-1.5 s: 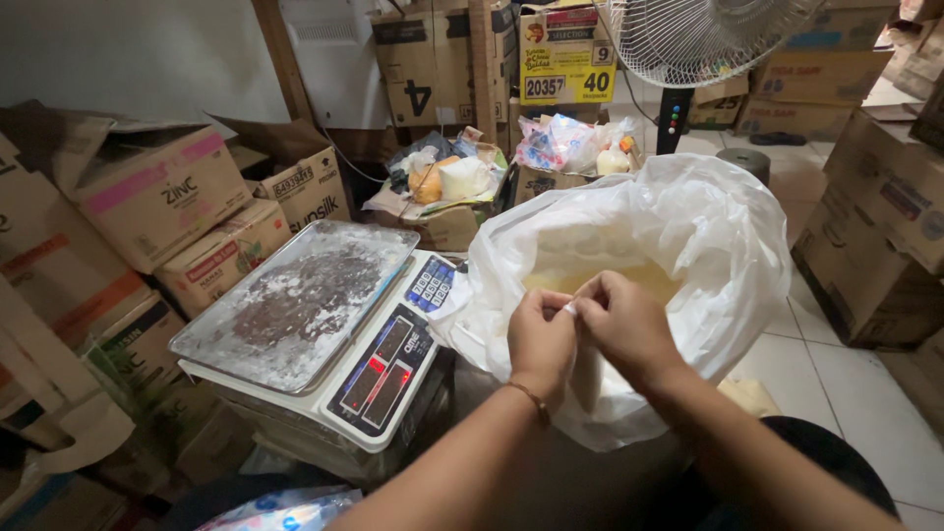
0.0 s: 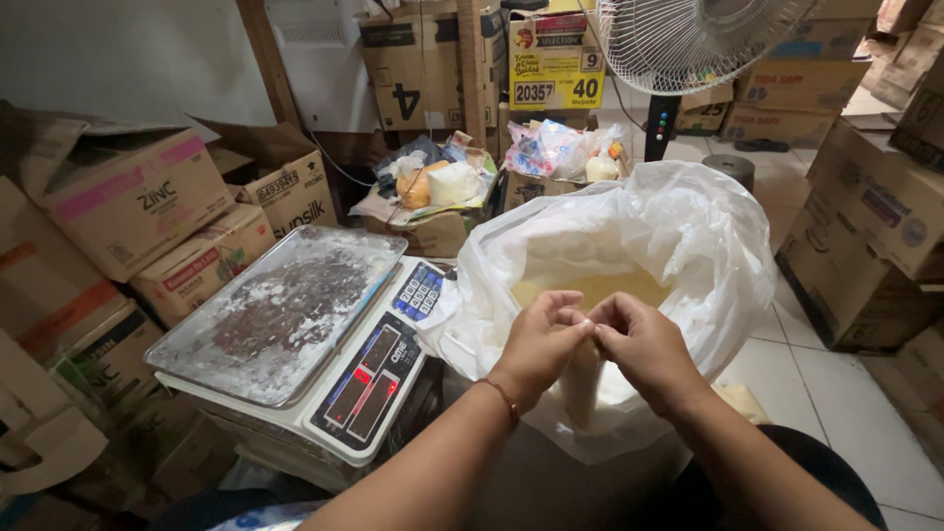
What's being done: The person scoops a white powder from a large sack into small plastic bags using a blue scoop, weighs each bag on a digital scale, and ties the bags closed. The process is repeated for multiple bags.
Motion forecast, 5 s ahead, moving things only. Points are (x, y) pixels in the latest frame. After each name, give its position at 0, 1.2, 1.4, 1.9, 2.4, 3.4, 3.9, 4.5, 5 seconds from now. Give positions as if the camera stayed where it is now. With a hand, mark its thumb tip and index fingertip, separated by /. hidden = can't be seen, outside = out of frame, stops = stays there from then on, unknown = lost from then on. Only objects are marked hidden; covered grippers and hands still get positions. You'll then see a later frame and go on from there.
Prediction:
knotted small plastic bag of powder: (581, 381) (578, 383) (579, 385) (571, 387) (589, 383) (594, 385) (591, 388) (727, 326) (841, 362)
left hand: (588, 326)/(578, 298) (577, 328)/(565, 306) (575, 318)/(575, 321) (558, 333)/(568, 346) (593, 325)/(605, 342) (619, 341)/(607, 327) (615, 332)/(601, 330) (760, 385)/(710, 302) (795, 318)/(774, 263)
right hand: (592, 325)/(594, 325) (583, 336)/(591, 337) (579, 332)/(594, 328) (603, 302)/(616, 318) (609, 319)/(608, 337) (620, 316)/(617, 331) (620, 320)/(619, 329) (768, 250)/(752, 255) (868, 318)/(857, 324)

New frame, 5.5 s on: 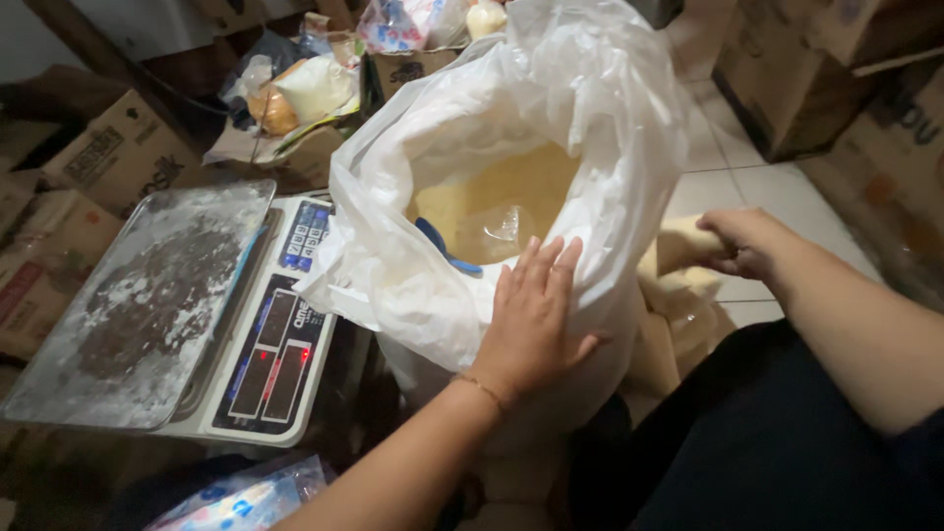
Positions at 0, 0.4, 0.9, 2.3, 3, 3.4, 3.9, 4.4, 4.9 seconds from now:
printed pack of plastic bags: (243, 499) (243, 499) (243, 499) (243, 499) outside outside outside outside outside
left hand: (600, 342)/(572, 242) (600, 311)/(565, 221) (598, 311)/(561, 222) (129, 463)/(101, 434) outside/(147, 525) (171, 530)/(174, 516) (156, 530)/(166, 524) outside (158, 524)/(164, 520)
right hand: (702, 220)/(705, 225) (651, 269)/(647, 250) (670, 306)/(639, 285) (314, 431)/(292, 429) (279, 493)/(297, 500) (264, 499)/(261, 508) (238, 530)/outside (261, 501)/(256, 501) (243, 500)/(255, 495)

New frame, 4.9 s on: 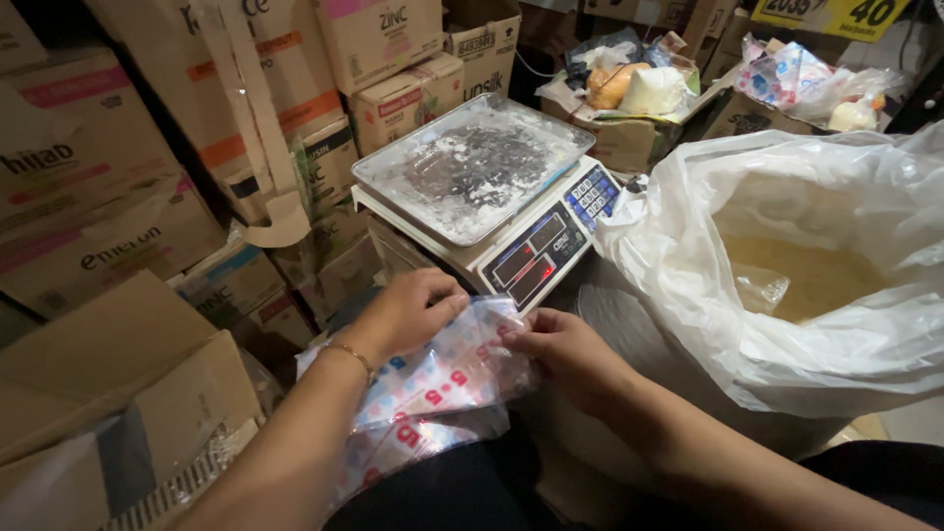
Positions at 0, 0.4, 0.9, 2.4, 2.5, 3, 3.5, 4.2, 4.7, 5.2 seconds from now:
open small clear plastic bag: hidden (496, 315) (507, 318) (728, 277) (726, 275) (707, 307) (717, 295) (648, 280) (631, 219) (636, 189)
printed pack of plastic bags: (428, 369) (424, 371) (431, 367) (407, 359) stops
clear plastic cup: (758, 288) (758, 288) (758, 288) (758, 288) (758, 288) (758, 288) (758, 288) (758, 288) (759, 294) (819, 265)
left hand: (469, 302)/(458, 304) (501, 323)/(488, 316) (487, 317)/(493, 308) (536, 312)/(531, 277) (600, 286)/(589, 266) (738, 231)/(727, 246) (736, 227)/(708, 241) (632, 254)/(659, 248) (605, 213)/(640, 184) (610, 193)/(644, 159)
right hand: (510, 331)/(512, 334) (509, 324)/(501, 334) (531, 327)/(525, 324) (704, 231)/(708, 244) (719, 229)/(723, 241) (730, 270)/(749, 276) (775, 245)/(785, 245) (778, 297)/(795, 303) (725, 277)/(759, 281) (810, 269)/(824, 230)

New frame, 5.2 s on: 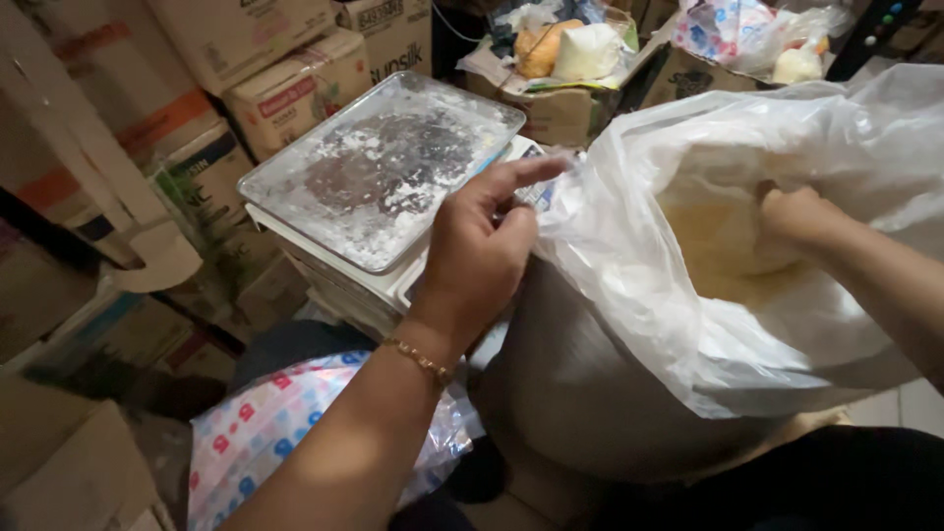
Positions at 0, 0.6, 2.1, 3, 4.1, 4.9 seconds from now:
open small clear plastic bag: (555, 207) (568, 166) (715, 250) (668, 226) (672, 230) (697, 239)
clear plastic cup: (770, 236) (689, 197) (892, 163) (772, 227) (707, 209) hidden
left hand: (524, 213)/(560, 166) (549, 160)/(583, 114) (740, 189)/(747, 201) (676, 184)/(685, 178) (661, 201)/(670, 186) (676, 233)/(691, 206)
right hand: (761, 239)/(772, 195) (682, 246)/(655, 245) (939, 163)/outside (804, 255)/(825, 179) (722, 228)/(731, 230) (713, 233)/(718, 225)

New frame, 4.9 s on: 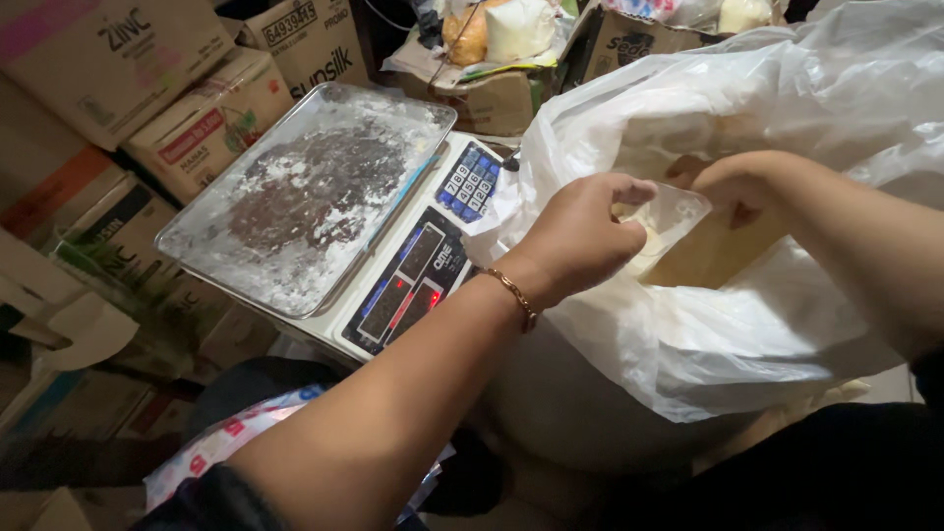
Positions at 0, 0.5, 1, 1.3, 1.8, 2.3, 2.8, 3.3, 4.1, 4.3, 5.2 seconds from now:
open small clear plastic bag: (656, 229) (653, 226) (643, 209) (640, 221) (641, 213) (658, 208) (781, 108) (761, 103) (256, 179) (274, 194) (299, 215)
clear plastic cup: hidden hidden (750, 130) (801, 135) (780, 92) hidden hidden hidden hidden hidden hidden
left hand: (631, 226)/(647, 191) (629, 221)/(640, 182) (633, 188)/(654, 161) (632, 190)/(649, 169) (627, 189)/(648, 165) (674, 143)/(690, 150) (648, 144)/(656, 166) (652, 131)/(700, 166) (278, 234)/(208, 176) (271, 242)/(225, 189) (511, 291)/(462, 196)
right hand: (691, 203)/(697, 192) (662, 243)/(667, 240) (781, 190)/(806, 124) (853, 178)/(904, 52) (845, 140)/outside (705, 196)/(718, 165) outside/(841, 48) outside (288, 123)/(291, 147) (314, 154)/(316, 175) (565, 132)/(557, 135)

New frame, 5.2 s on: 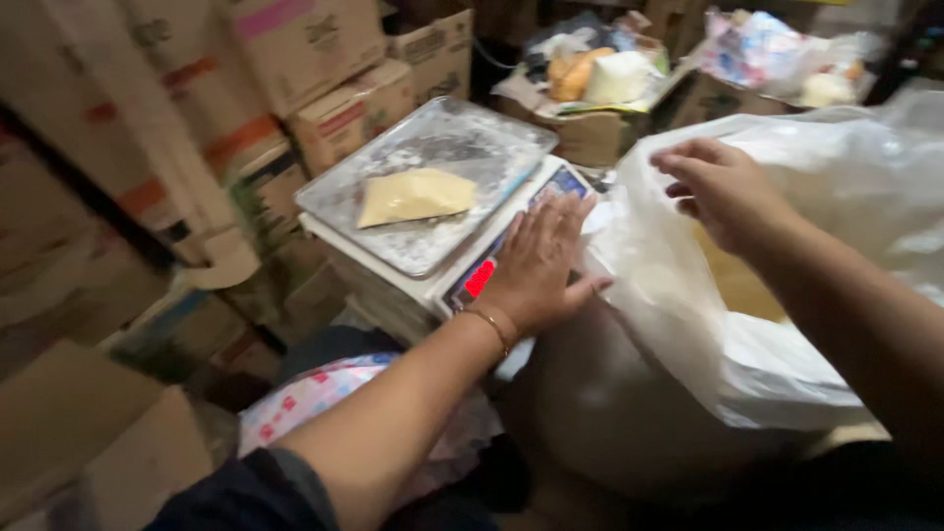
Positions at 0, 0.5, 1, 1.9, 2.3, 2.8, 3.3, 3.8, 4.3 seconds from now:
blue plastic scoop: hidden hidden hidden (724, 282) (724, 239) (780, 242) (808, 251) (866, 232) (940, 229)
left hand: (605, 280)/(583, 194) (731, 372)/(724, 278) (660, 382)/(641, 294) (641, 338)/(616, 260) (687, 355)/(679, 265) (770, 387)/(771, 261) (727, 378)/(745, 241) (717, 353)/(747, 222) (704, 320)/(744, 205)
right hand: (667, 163)/(658, 164) (767, 256)/(756, 253) (755, 276)/(746, 269) (695, 257)/(693, 280) (761, 275)/(767, 273) (816, 298)/(823, 301) (815, 316)/(816, 319) (860, 307)/(846, 288) (856, 298)/(829, 276)

